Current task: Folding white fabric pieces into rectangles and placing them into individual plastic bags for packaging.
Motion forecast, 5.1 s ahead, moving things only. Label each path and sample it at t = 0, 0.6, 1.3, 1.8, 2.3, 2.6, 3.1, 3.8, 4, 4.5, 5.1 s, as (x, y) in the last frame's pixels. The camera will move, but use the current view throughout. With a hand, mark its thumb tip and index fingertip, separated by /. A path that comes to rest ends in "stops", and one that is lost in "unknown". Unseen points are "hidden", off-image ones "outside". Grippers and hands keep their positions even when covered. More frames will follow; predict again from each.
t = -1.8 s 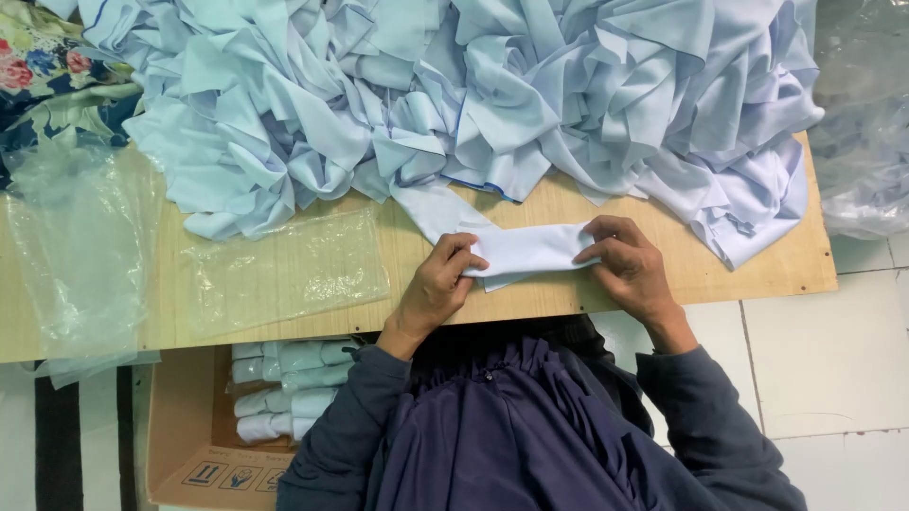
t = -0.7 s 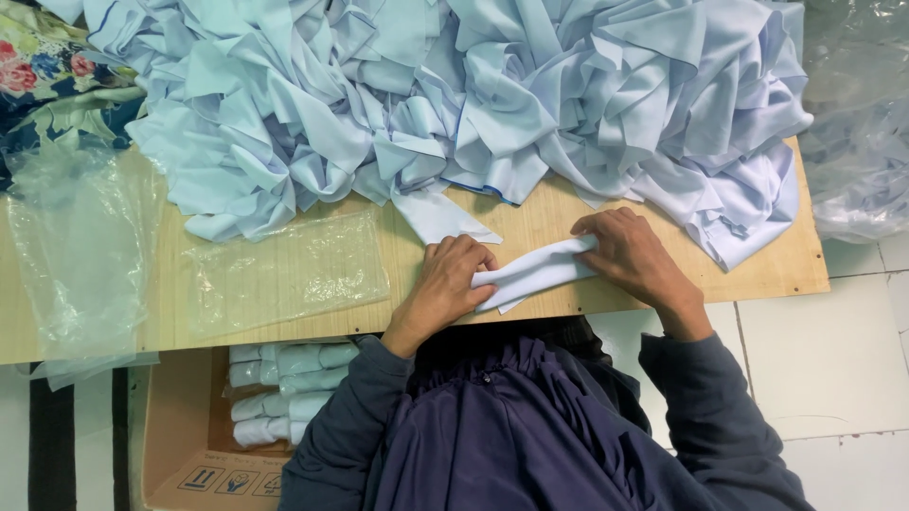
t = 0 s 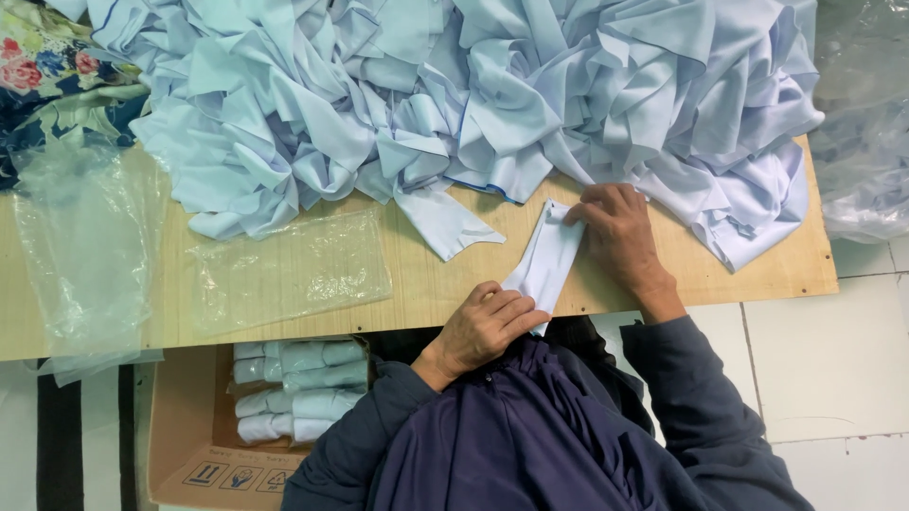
white fabric piece: (545, 263) (545, 266) (549, 273) (550, 273) (553, 272) (553, 273) (553, 272) (558, 267) (558, 267) (561, 251) (564, 242)
left hand: (533, 315)/(547, 311) (549, 335)/(554, 318) (524, 303)/(524, 295) (536, 298)/(523, 289) (544, 296)/(540, 294) (531, 295)/(531, 278) (537, 287)/(552, 277) (511, 315)/(548, 291) (513, 327)/(542, 292) (549, 299)/(538, 284) (553, 265)/(552, 256)
right hand: (589, 210)/(577, 220) (552, 251)/(551, 230) (545, 284)/(553, 242) (546, 284)/(551, 242) (547, 284)/(551, 245) (544, 287)/(554, 245) (540, 290)/(554, 243) (551, 334)/(549, 303) (560, 318)/(551, 303) (568, 293)/(567, 283) (571, 274)/(571, 266)

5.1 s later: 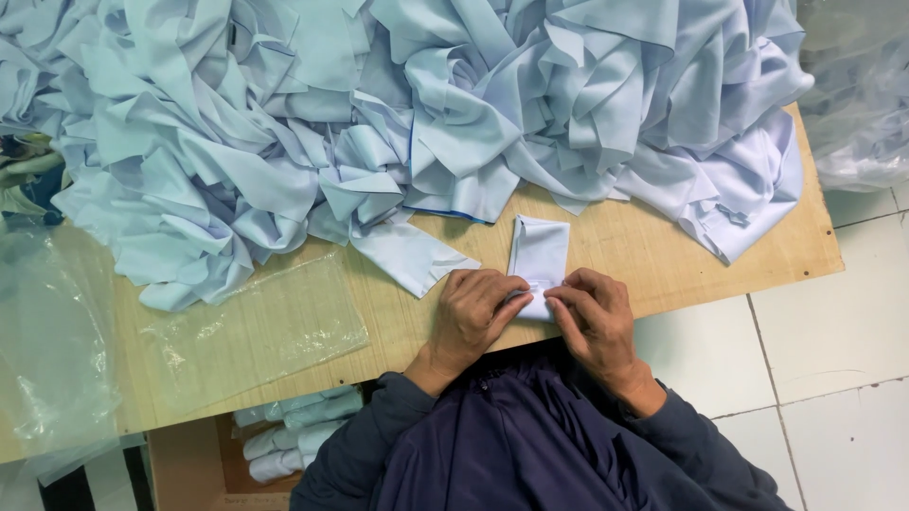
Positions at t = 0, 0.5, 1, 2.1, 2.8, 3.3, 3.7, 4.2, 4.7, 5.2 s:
white fabric piece: (538, 267) (538, 266) (537, 266) (535, 256) (500, 264) (467, 298) (409, 309) (391, 328) (379, 351) (384, 316)
pointed white fabric scrap: (409, 255) (409, 255) (409, 255) (409, 255) (409, 255) (409, 255) (402, 248) (383, 233) (390, 245) (390, 245)
left hand: (530, 295)/(527, 285) (525, 287)/(524, 284) (531, 306)/(527, 280) (530, 264)/(520, 241) (503, 290)/(483, 248) (491, 328)/(460, 266) (429, 332)/(406, 289) (405, 355)/(393, 313) (393, 369)/(379, 326) (331, 328)/(298, 310)
right hand: (550, 299)/(550, 290) (542, 315)/(548, 289) (550, 302)/(549, 278) (541, 282)/(546, 253) (510, 286)/(512, 257) (486, 306)/(466, 274) (470, 276)/(446, 267) (405, 253)/(390, 231) (392, 362)/(368, 327) (397, 320)/(381, 285)

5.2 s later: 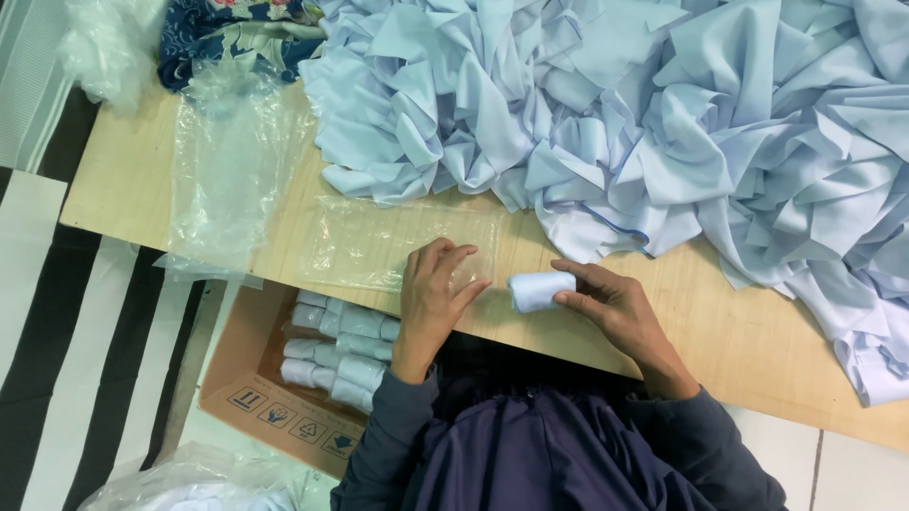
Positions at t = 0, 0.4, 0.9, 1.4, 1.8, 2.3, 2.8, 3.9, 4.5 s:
white fabric piece: (541, 291) (550, 278) (513, 268) (493, 258) (476, 253) (415, 248) (388, 244) (307, 242) (319, 232)
clear plastic bag: (398, 247) (408, 251) (410, 255) (420, 271) (411, 276) (400, 278) (381, 260) (356, 257) (381, 253)
left hand: (489, 279)/(471, 250) (472, 268)/(467, 265) (490, 278)/(487, 274) (494, 277)/(485, 242) (491, 271)/(481, 236) (482, 272)/(477, 234) (399, 254)/(371, 223) (408, 267)/(349, 216) (431, 277)/(384, 221)
right hand: (554, 300)/(551, 265) (565, 286)/(569, 249) (524, 273)/(541, 252) (504, 259)/(522, 242) (511, 246)/(510, 224) (510, 219)/(498, 187) (471, 212)/(456, 189) (390, 200)/(389, 183) (494, 221)/(482, 192)

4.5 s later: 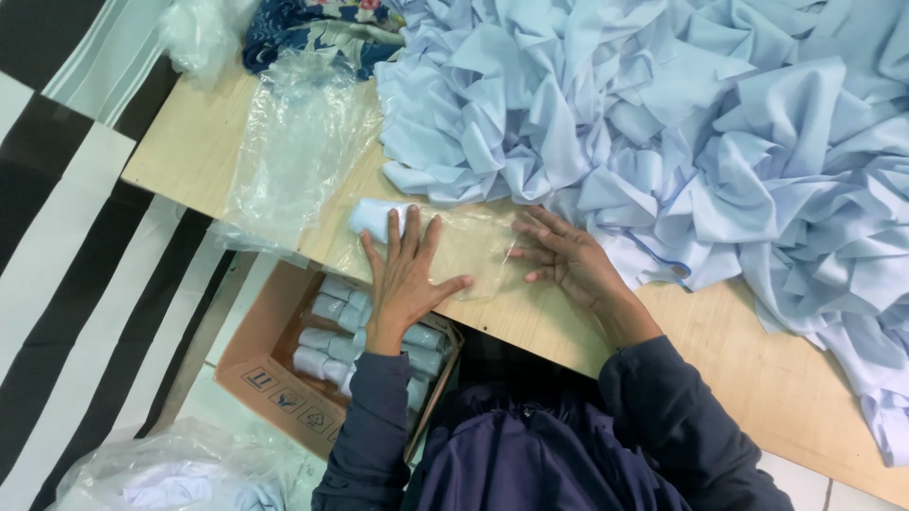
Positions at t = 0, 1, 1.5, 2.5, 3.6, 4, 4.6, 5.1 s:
white fabric piece: hidden (664, 202) (720, 194) (762, 162) (683, 323) (681, 329) (685, 338) (696, 363)
left hand: (475, 278)/(436, 220) (680, 243)/(668, 207) (719, 191)/(722, 165) (659, 147)/(681, 127) (576, 348)/(600, 351) (604, 326)/(605, 294) (589, 349)/(585, 336) (604, 340)/(602, 324)
right hand: (544, 233)/(532, 207) (795, 131)/(865, 77) (702, 231)/(703, 214) (839, 156)/(822, 157) (789, 407)/(763, 404) (739, 377)/(748, 354) (753, 398)/(744, 383) (786, 445)/(769, 427)

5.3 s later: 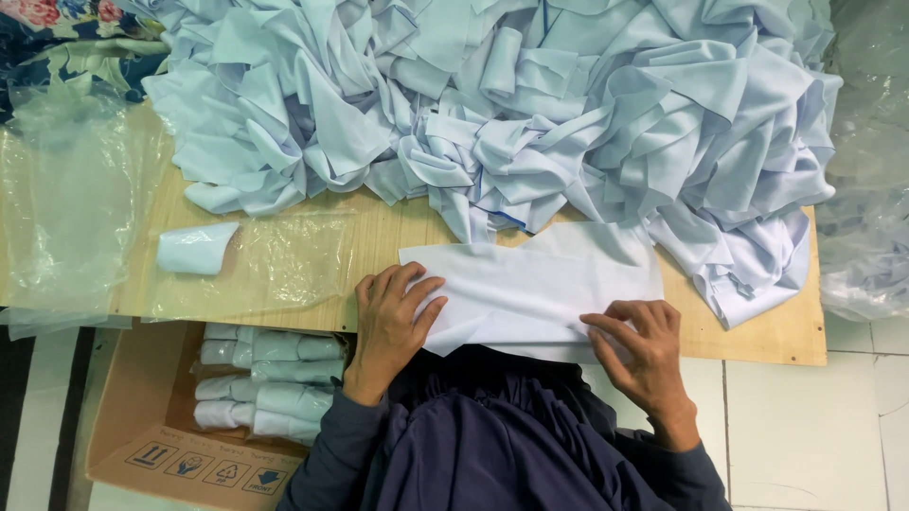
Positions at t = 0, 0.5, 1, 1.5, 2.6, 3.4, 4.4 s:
left hand: (446, 298)/(439, 283) (441, 290)/(438, 270) (456, 355)/(445, 272) (482, 326)/(476, 286) (413, 343)/(422, 333) (462, 346)/(459, 339) (426, 277)/(436, 264)
right hand: (593, 332)/(584, 320) (592, 338)/(588, 335) (596, 298)/(605, 274) (658, 246)/(661, 239) (662, 314)/(672, 309) (602, 346)/(598, 337) (633, 251)/(632, 243)

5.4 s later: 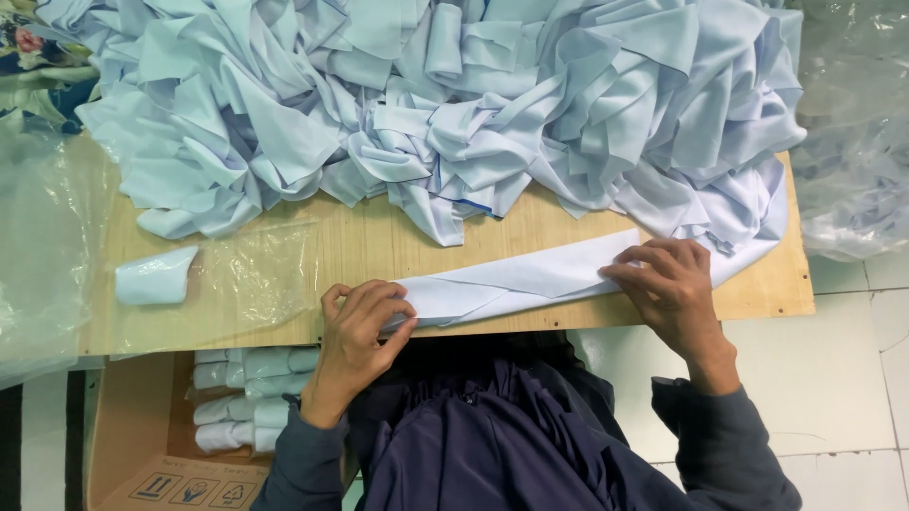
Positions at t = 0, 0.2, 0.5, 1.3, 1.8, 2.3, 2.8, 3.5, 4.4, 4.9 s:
white fabric piece: (511, 282) (513, 282) (522, 280) (524, 277) (493, 283) (500, 278) (480, 283) (493, 279) (529, 299) (533, 296)
left hand: (417, 321)/(410, 316) (428, 325)/(416, 313) (503, 296)/(506, 275) (544, 299)/(544, 277) (493, 290)/(511, 271) (446, 274)/(450, 252) (436, 280)/(437, 248) (455, 303)/(445, 295) (510, 359)/(521, 320) (527, 352)/(529, 311)
right hand: (615, 274)/(605, 272) (612, 286)/(604, 279) (650, 256)/(643, 243) (628, 260)/(644, 242) (529, 273)/(533, 223) (451, 297)/(445, 244) (523, 281)/(509, 274) (541, 255)/(523, 253) (538, 342)/(528, 330) (546, 329)/(542, 317)

